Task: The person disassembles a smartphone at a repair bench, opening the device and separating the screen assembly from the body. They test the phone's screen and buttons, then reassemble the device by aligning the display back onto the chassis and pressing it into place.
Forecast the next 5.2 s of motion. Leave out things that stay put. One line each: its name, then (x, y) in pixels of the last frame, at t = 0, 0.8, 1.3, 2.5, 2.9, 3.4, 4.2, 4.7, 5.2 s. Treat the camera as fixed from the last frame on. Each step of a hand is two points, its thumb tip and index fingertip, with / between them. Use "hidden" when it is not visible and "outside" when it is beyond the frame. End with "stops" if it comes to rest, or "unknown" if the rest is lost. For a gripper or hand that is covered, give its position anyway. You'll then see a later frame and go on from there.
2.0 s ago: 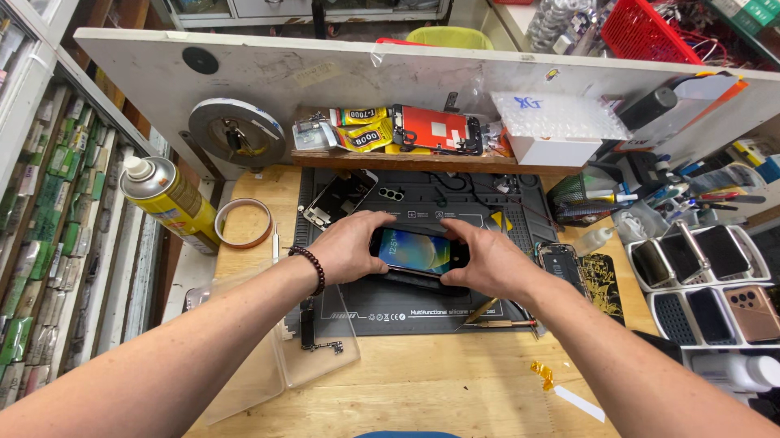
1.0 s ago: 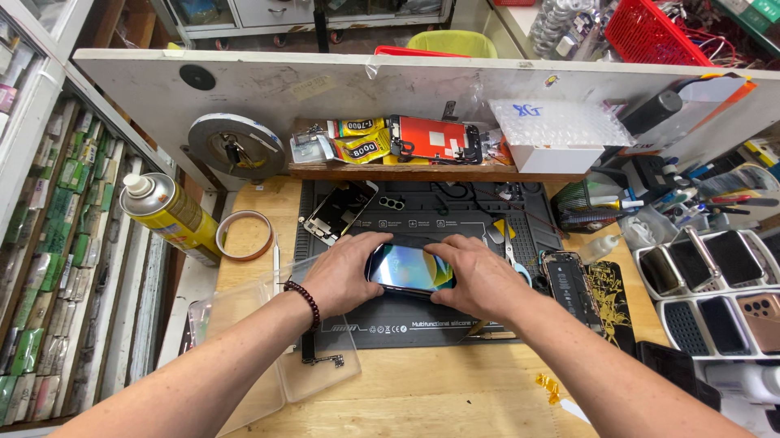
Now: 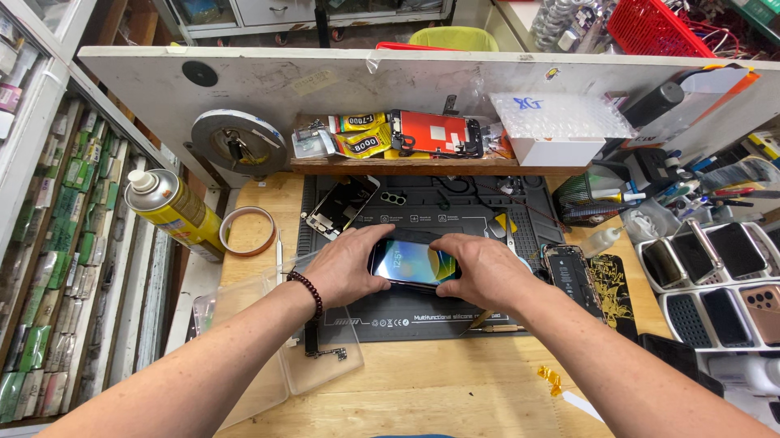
phone chassis with exposed battery: (413, 279) (418, 272) (418, 267) stops
black screen assembly with red backing: (414, 263) (422, 243) (419, 227) (411, 225) (412, 227) (412, 227) (411, 226) (407, 224) (274, 275)
left hand: (385, 288)/(389, 224) (393, 239)/(392, 235) (383, 235)/(391, 228) (384, 235)/(392, 231) (384, 235)/(392, 232) (384, 236)/(391, 234) (383, 237)/(392, 234) (379, 233)/(387, 231) (252, 241)/(263, 243)
right hand: (440, 294)/(432, 243) (452, 252)/(455, 226) (456, 286)/(471, 242) (436, 255)/(422, 239) (458, 242)/(461, 229) (452, 240)/(453, 231) (453, 237)/(447, 238) (457, 234)/(454, 229) (460, 233)/(455, 228)

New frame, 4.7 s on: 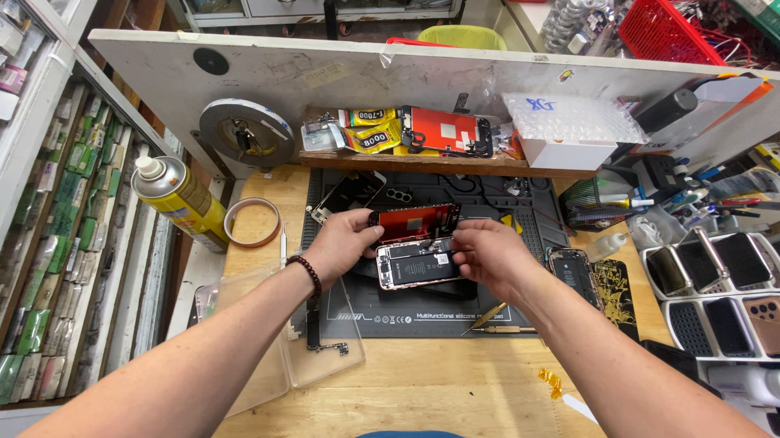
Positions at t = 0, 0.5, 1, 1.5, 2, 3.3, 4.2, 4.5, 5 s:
black screen assembly with red backing: (414, 221) (288, 260) (286, 276) (263, 282) stops
white screen assembly with dark backing: (347, 197) (347, 197) (347, 197) (347, 197) (348, 201) (414, 215) (418, 214) stops
left hand: (383, 229)/(390, 228) (255, 233)/(266, 235) (254, 259)/(257, 258) (308, 218)/(297, 211) (340, 208)/(321, 198) (393, 206)/(395, 206) (403, 206)/(405, 201) (404, 214)/(408, 206) (403, 218)/(408, 211)
right hand: (460, 233)/(458, 229) (463, 233)/(459, 227) (459, 236)/(453, 231) (485, 245)/(481, 239) (494, 261)/(496, 255) (468, 226)/(451, 218) (467, 241)/(447, 239) (469, 247)/(449, 241) (462, 252)/(442, 245)

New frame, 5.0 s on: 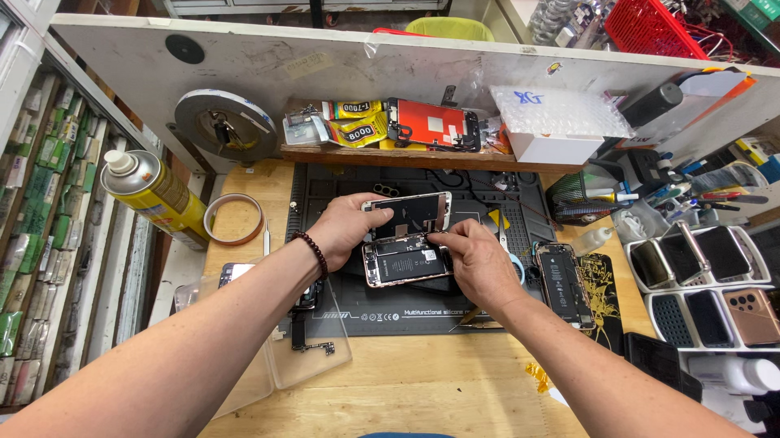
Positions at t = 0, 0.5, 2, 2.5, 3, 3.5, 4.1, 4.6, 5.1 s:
left hand: (391, 213)/(396, 205) (393, 215)/(397, 206) (394, 222)/(401, 210) (395, 223)/(403, 209) (397, 227)/(406, 211) (395, 226)/(403, 212) (398, 231)/(408, 217) stops
right hand: (450, 247)/(430, 240) (453, 253)/(430, 240) (450, 266)/(433, 237) (448, 267)/(433, 237) (448, 260)/(441, 255) (445, 243)/(439, 222) (447, 251)/(436, 239) stops

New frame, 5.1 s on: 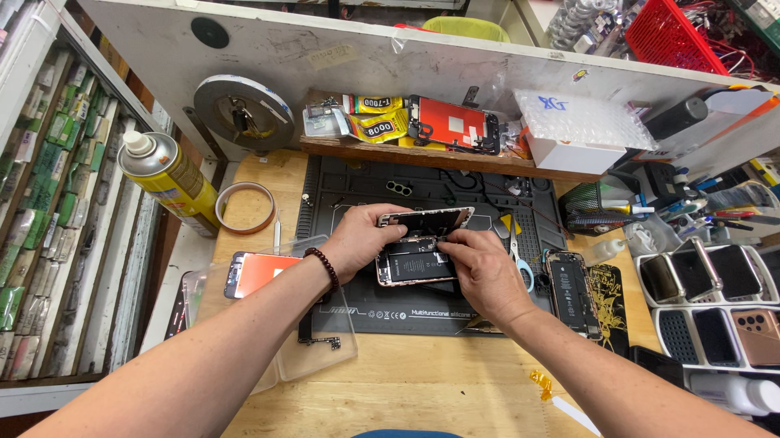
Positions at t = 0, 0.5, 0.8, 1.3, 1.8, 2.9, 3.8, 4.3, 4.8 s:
phone chassis with exposed battery: (417, 263) (417, 263) (417, 263) (417, 263) (417, 263) (411, 272) (435, 236) (433, 229) (440, 221)
white screen assembly with dark backing: (425, 223) (425, 223) (426, 224) (426, 222) (425, 223) (410, 260) (428, 230) (426, 225) (433, 218)
left hand: (405, 230)/(417, 218) (406, 231)/(417, 218) (410, 229)/(419, 220) (409, 229)/(418, 220) (406, 231)/(415, 222) (402, 269)/(403, 243) (406, 190)/(465, 221) (400, 173)/(466, 221) (413, 162)/(478, 212)
right hand: (454, 258)/(442, 246) (454, 256)/(439, 245) (463, 260)/(440, 248) (453, 253)/(440, 247) (452, 265)/(433, 250) (428, 289)/(415, 227) (464, 217)/(461, 200) (458, 213)/(449, 190) (470, 209)/(454, 188)

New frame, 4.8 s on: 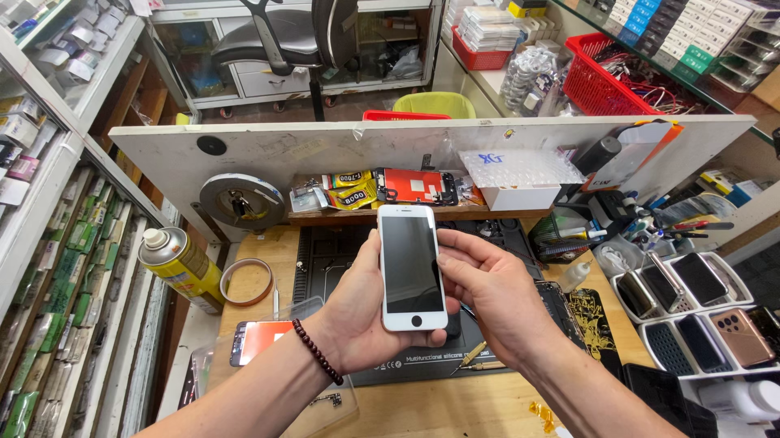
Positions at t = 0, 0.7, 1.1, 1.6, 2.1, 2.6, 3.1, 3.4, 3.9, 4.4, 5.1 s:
phone chassis with exposed battery: (412, 269) (407, 267) (406, 271) (407, 269) (407, 274) (405, 273) (406, 272) (419, 273) (418, 276) (434, 281) (433, 266)
white screen assembly with dark backing: (412, 268) (407, 266) (406, 270) (407, 268) (407, 272) (405, 272) (406, 270) (419, 272) (418, 275) (434, 280) (437, 261)
left hand: (386, 222)/(448, 257) (382, 221)/(437, 252) (379, 224)/(439, 256) (377, 222)/(437, 253) (379, 226)/(441, 260) (377, 225)/(436, 257) (377, 225)/(436, 257) (387, 229)/(452, 258) (385, 234)/(448, 255) (410, 238)/(467, 260) (402, 230)/(454, 244)
right hand: (442, 255)/(428, 239) (432, 263)/(422, 236) (431, 263)/(421, 238) (431, 263)/(419, 237) (429, 267)/(418, 245) (429, 265)/(416, 242) (432, 265)/(420, 241) (438, 265)/(427, 241) (441, 277)/(424, 249) (455, 282)/(441, 254) (415, 308)/(465, 236)

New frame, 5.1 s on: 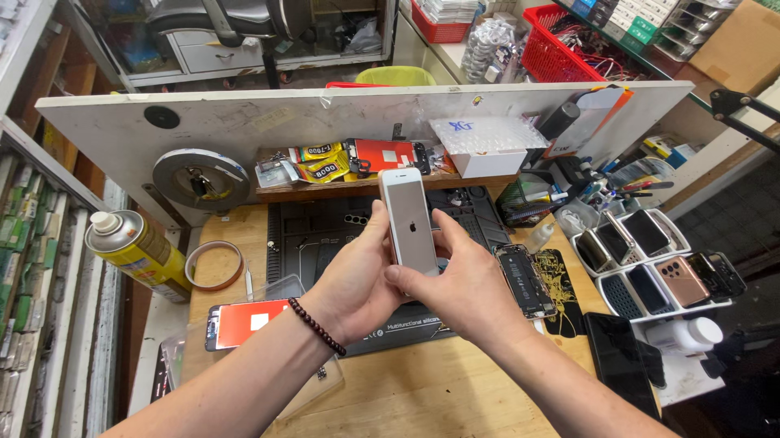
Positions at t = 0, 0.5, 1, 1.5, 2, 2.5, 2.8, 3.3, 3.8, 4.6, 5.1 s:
phone chassis with exposed battery: (408, 235) (379, 237) (388, 243) (389, 240) (382, 252) (382, 256) (379, 261) (382, 267) (383, 273) (363, 272) (372, 271)
white screen assembly with dark backing: (412, 230) (401, 232) (429, 226) (437, 227) (424, 237) (424, 243) (421, 246) (422, 249) (426, 259) (410, 249) (415, 254)
left hand: (376, 200)/(428, 213) (351, 205)/(405, 216) (390, 263)/(397, 234) (395, 269)/(393, 232) (383, 278)/(382, 249) (381, 279)/(384, 255) (377, 272)/(384, 259) (374, 275)/(386, 266) (377, 304)/(385, 275) (339, 234)/(350, 244) (353, 233)/(367, 239)
right hand: (393, 277)/(437, 205) (392, 270)/(405, 222) (448, 243)/(412, 236) (463, 235)/(421, 241) (443, 247)/(413, 244) (440, 257)/(411, 248) (434, 264)/(403, 255) (440, 260)/(417, 264) (444, 270)/(422, 273) (432, 267)/(393, 260) (435, 271)/(400, 262)

